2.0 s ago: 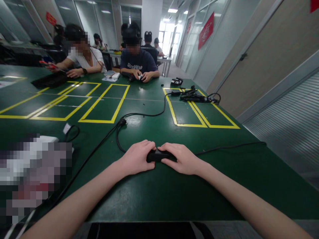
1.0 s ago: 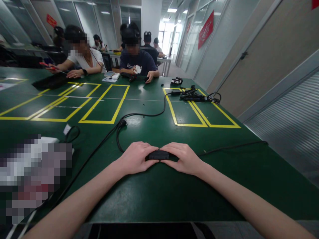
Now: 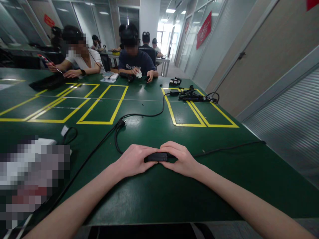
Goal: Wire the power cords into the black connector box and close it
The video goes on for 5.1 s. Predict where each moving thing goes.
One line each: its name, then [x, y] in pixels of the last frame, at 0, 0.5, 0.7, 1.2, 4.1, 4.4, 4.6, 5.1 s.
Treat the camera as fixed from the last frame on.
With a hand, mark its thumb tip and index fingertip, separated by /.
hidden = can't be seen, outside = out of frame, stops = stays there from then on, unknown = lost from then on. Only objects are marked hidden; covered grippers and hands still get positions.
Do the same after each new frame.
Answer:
black connector box lid: [158, 155] [158, 155] [158, 155] [160, 153] hidden [224, 120] [225, 121] hidden
black connector box base: [158, 159] [158, 158] [158, 159] [160, 157] hidden [222, 126] [221, 127] [218, 124]
green circuit board with black power cords: hidden hidden hidden hidden hidden [219, 123] [222, 123] [228, 122]
right hand: [161, 159]/[156, 153] [162, 158]/[157, 153] [162, 158]/[159, 154] [161, 160]/[163, 154] unknown

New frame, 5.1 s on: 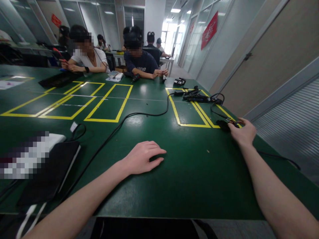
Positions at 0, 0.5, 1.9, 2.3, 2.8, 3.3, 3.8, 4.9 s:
black connector box base: [223, 125] [209, 124] [156, 174] stops
green circuit board with black power cords: [233, 123] [217, 123] [158, 162] [157, 163] [158, 162] [159, 160] [161, 165] [157, 164]
left hand: [163, 158]/[166, 155] [162, 160]/[166, 156] [153, 172]/[159, 151] [131, 157]/[127, 136] [115, 158]/[102, 136] [149, 162]/[150, 154] [143, 160]/[141, 165] [147, 177]/[148, 166]
right hand: [228, 124]/[235, 119] [208, 127]/[212, 125] [159, 168]/[152, 160] [159, 168]/[151, 159] [158, 168]/[151, 159] [159, 165]/[153, 156] [172, 160]/[170, 163] [173, 165]/[167, 165]

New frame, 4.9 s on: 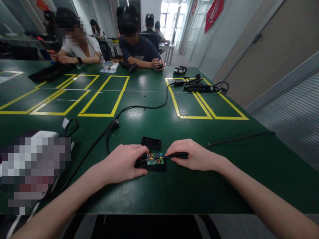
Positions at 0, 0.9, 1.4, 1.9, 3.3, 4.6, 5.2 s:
black connector box lid: [152, 143] [152, 143] [152, 143] [152, 143] [155, 146] [156, 157] [155, 153]
black connector box base: [156, 167] [155, 162] [155, 162] [155, 161] [154, 161] [155, 162] [155, 157]
left hand: [145, 172]/[146, 161] [145, 166]/[146, 157] [144, 156]/[148, 158] [143, 156]/[144, 161] [145, 142]/[145, 148] [149, 167]/[154, 153] [151, 159]/[154, 150]
right hand: [171, 159]/[166, 160] [168, 161]/[166, 161] [168, 160]/[165, 161] [167, 160]/[168, 161] [160, 151]/[159, 145] [161, 170]/[156, 155] [158, 158]/[154, 148]

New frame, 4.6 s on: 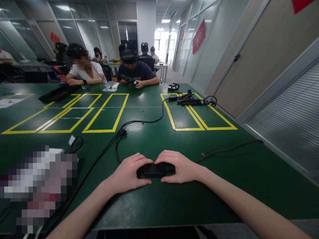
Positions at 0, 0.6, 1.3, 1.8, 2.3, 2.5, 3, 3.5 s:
black connector box lid: [155, 169] [154, 165] [154, 166] [155, 166] [155, 166] [151, 163] [155, 165] [157, 166]
black connector box base: [155, 175] [154, 170] [154, 171] [155, 170] [155, 169] [151, 167] [155, 169] [157, 170]
left hand: [150, 180]/[153, 166] [151, 171]/[153, 163] [149, 171]/[154, 166] [149, 169]/[153, 166] [151, 171]/[153, 164] [153, 170]/[153, 161] stops
right hand: [161, 182]/[155, 167] [157, 171]/[153, 161] [160, 169]/[156, 164] [159, 169]/[155, 166] [159, 168]/[156, 165] [160, 172]/[154, 172] stops

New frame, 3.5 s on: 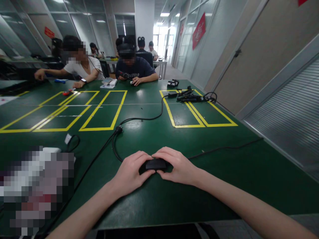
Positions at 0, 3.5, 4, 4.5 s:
black connector box base: [156, 168] [216, 126] hidden hidden
left hand: [153, 169]/[153, 163] [155, 176]/[155, 178] stops
right hand: [158, 169]/[153, 162] [217, 121]/[226, 119] unknown

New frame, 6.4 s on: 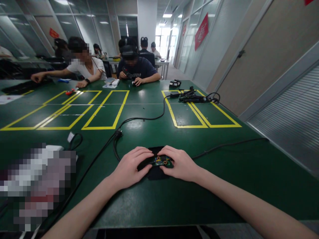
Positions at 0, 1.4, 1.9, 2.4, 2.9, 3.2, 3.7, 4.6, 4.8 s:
black connector box lid: [156, 150] [154, 143] stops
black connector box base: [158, 174] [160, 167] stops
green circuit board with black power cords: [161, 162] [158, 154] [159, 153] [158, 153] [157, 152] [157, 151] [154, 149] [158, 162] [158, 163]
left hand: [150, 164]/[155, 158] [149, 161]/[153, 149] [149, 162]/[153, 153] [149, 160]/[151, 154] [146, 153]/[150, 153] [145, 152]/[150, 152] [143, 150]/[147, 150] [145, 162]/[148, 163] [145, 163]/[148, 164]
right hand: [163, 167]/[157, 158] [163, 160]/[156, 149] [167, 161]/[160, 144] [166, 163]/[158, 146] [167, 156]/[161, 146] [165, 160]/[161, 144] [169, 150]/[168, 150] [172, 157]/[172, 161] [172, 159]/[173, 162]

